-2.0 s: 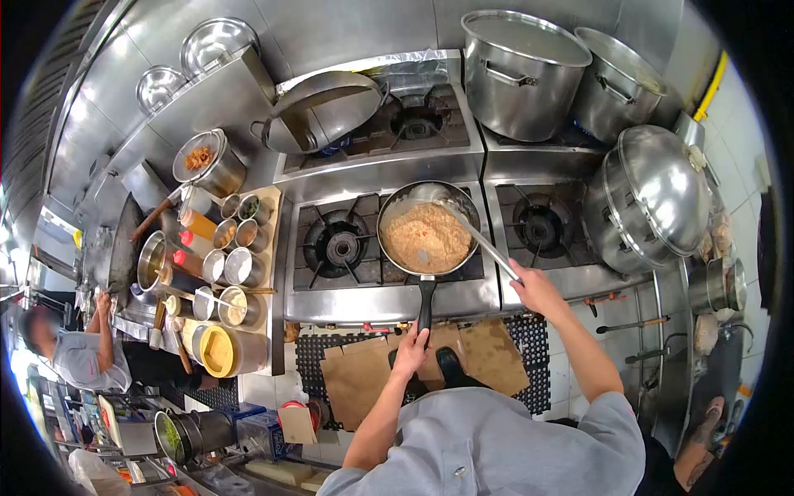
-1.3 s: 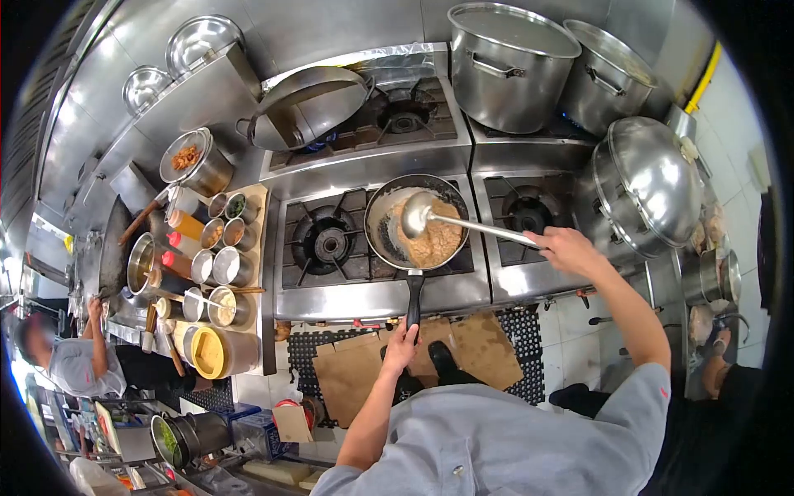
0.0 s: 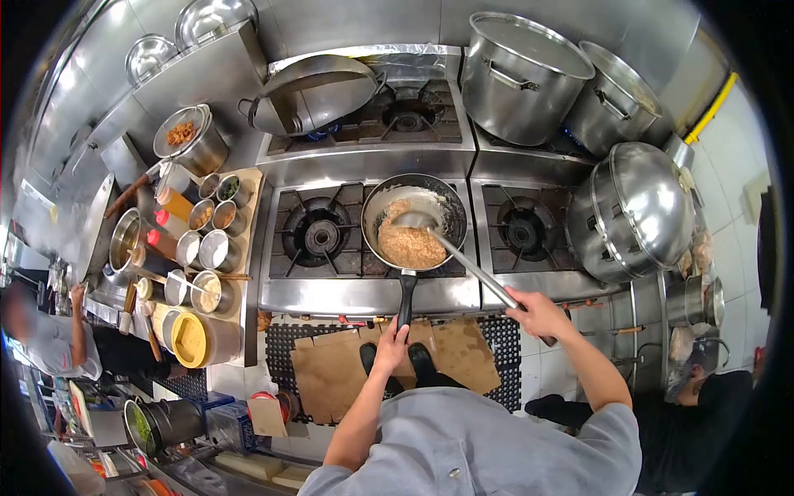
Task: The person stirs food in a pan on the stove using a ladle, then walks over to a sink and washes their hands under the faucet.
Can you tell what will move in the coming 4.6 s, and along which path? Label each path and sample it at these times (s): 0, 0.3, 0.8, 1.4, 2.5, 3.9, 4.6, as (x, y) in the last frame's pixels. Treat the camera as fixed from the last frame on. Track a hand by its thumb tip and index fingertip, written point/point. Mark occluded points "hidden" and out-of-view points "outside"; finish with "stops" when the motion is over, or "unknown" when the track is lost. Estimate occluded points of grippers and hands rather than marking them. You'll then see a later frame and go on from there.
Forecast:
long steel ladle: (469, 267) (479, 286) (446, 259) (450, 261) (447, 204) stops
left hand: (407, 326)/(402, 315) (408, 326)/(402, 316) (406, 326)/(400, 315) (409, 327)/(406, 323) (348, 449)/(356, 458) (297, 422)/(301, 427) (315, 443)/(321, 448)
right hand: (512, 311)/(508, 285) (536, 338)/(528, 309) (480, 321)/(483, 295) (494, 324)/(494, 302) (308, 396)/(318, 392) (165, 481)/(160, 475) unknown

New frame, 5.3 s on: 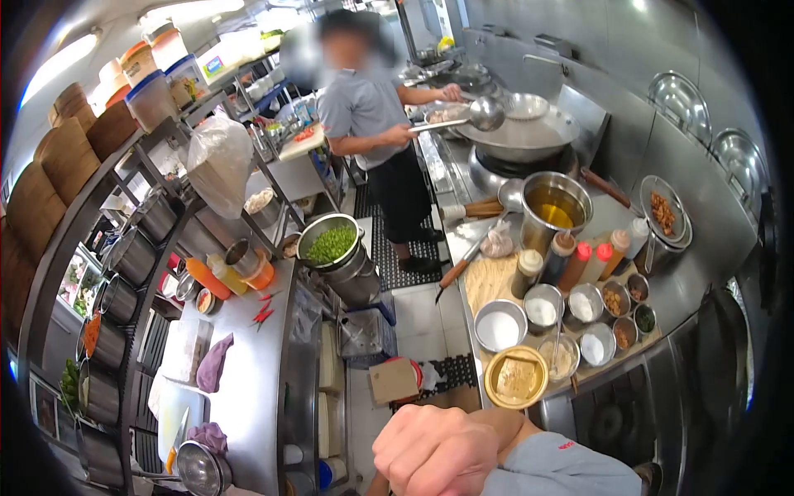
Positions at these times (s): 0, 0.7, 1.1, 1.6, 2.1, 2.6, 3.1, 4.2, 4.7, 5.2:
left hand: (411, 478)/(406, 482) (376, 479)/(371, 482) (383, 481)/(379, 484) (393, 481)/(390, 484) (409, 458)/(409, 462) unknown
right hand: outside outside outside outside (611, 490)/(569, 483) unknown

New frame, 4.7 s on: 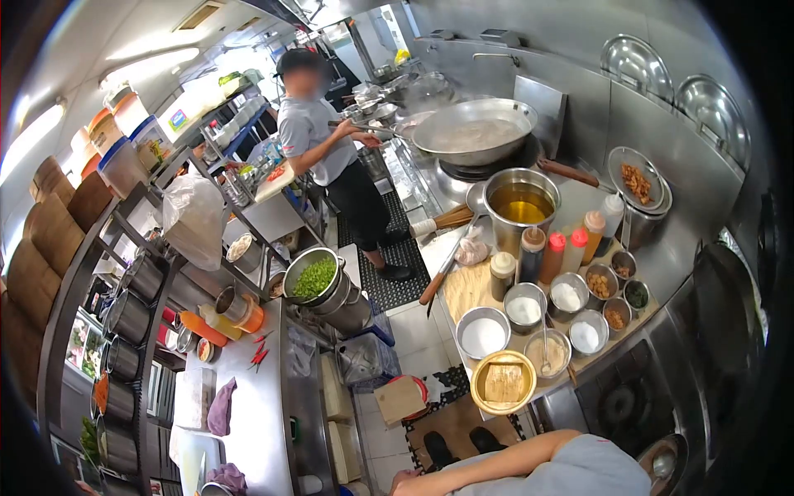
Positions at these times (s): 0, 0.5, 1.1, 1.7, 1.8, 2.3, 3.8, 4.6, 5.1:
left hand: (416, 463)/(411, 472) (414, 453)/(407, 459) (395, 495)/outside outside outside outside outside stops

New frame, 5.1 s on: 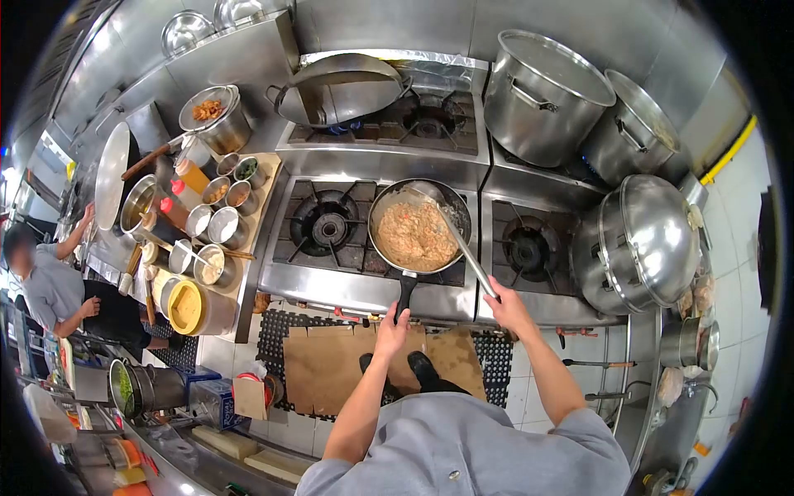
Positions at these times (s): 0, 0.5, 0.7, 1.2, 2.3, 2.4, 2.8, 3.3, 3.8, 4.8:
long steel ladle: (463, 246) (459, 280) (471, 260) (476, 246) (464, 260) (463, 245) (473, 270) (474, 258) (483, 273) (463, 261)
right hand: (486, 301)/(490, 280) (502, 331)/(498, 309) (494, 320)/(498, 297) (499, 294)/(502, 269) (493, 308)/(491, 286) (488, 296)/(492, 274) (523, 312)/(513, 284) (511, 310)/(509, 284) (532, 321)/(526, 295) (498, 306)/(497, 283)

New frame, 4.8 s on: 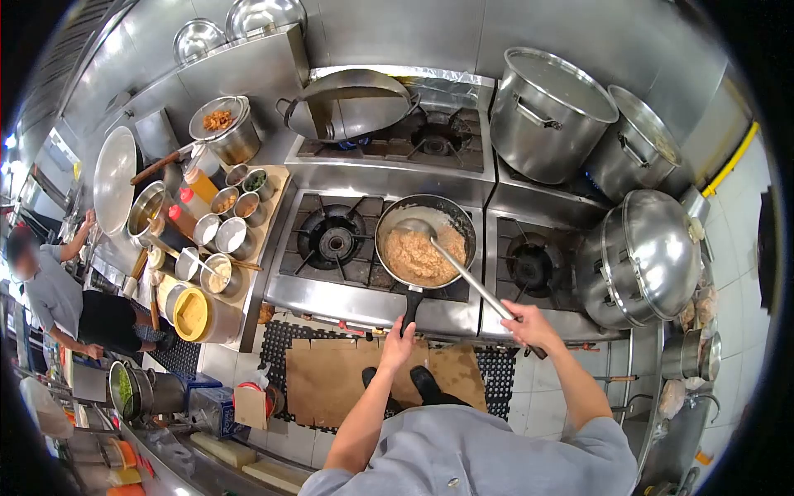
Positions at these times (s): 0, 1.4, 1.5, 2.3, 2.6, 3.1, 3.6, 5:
yellow plastic tub: (191, 314) (191, 314) (191, 314) (191, 314) (191, 314) (191, 314) (187, 315) outside
left hand: (413, 324)/(406, 319) (375, 364)/(380, 363) (356, 408)/(362, 409) (305, 459)/(314, 463) (321, 466)/(328, 470) (242, 406)/(239, 404) (203, 332)/(194, 322) outside
right hand: (502, 321)/(500, 299) (470, 331)/(474, 304) (468, 312)/(468, 294) (380, 376)/(384, 380) (358, 387)/(362, 386) (343, 391)/(345, 390) (325, 359)/(326, 359) (335, 421)/(332, 416)

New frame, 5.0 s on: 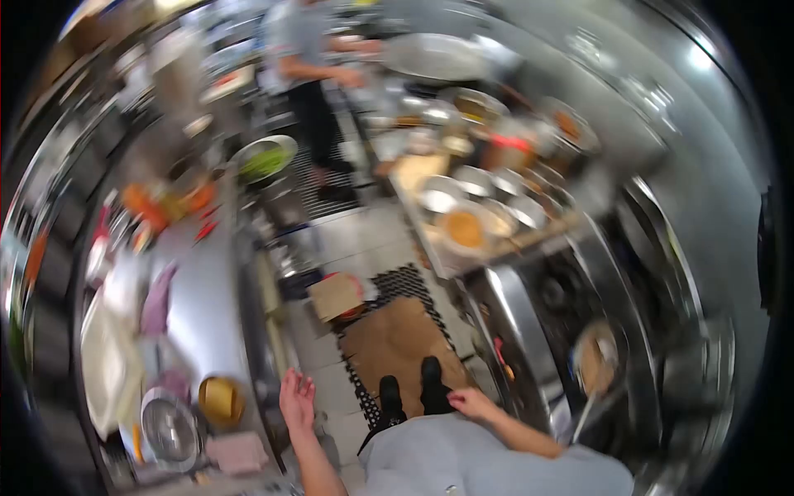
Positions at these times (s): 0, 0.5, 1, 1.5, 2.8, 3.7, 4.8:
long steel ladle: (587, 409) (585, 395) (577, 396) (591, 391) (587, 406) (575, 414) (593, 402)
left hand: (292, 378)/(293, 370) (417, 398)/(414, 396) (558, 403)/(551, 391) stops
right hand: (451, 402)/(449, 396) (585, 419)/(596, 406) (590, 449)/(603, 436) (605, 436)/(614, 425) (596, 454)/(607, 443) (597, 460)/(601, 448) (604, 441)/(615, 431)

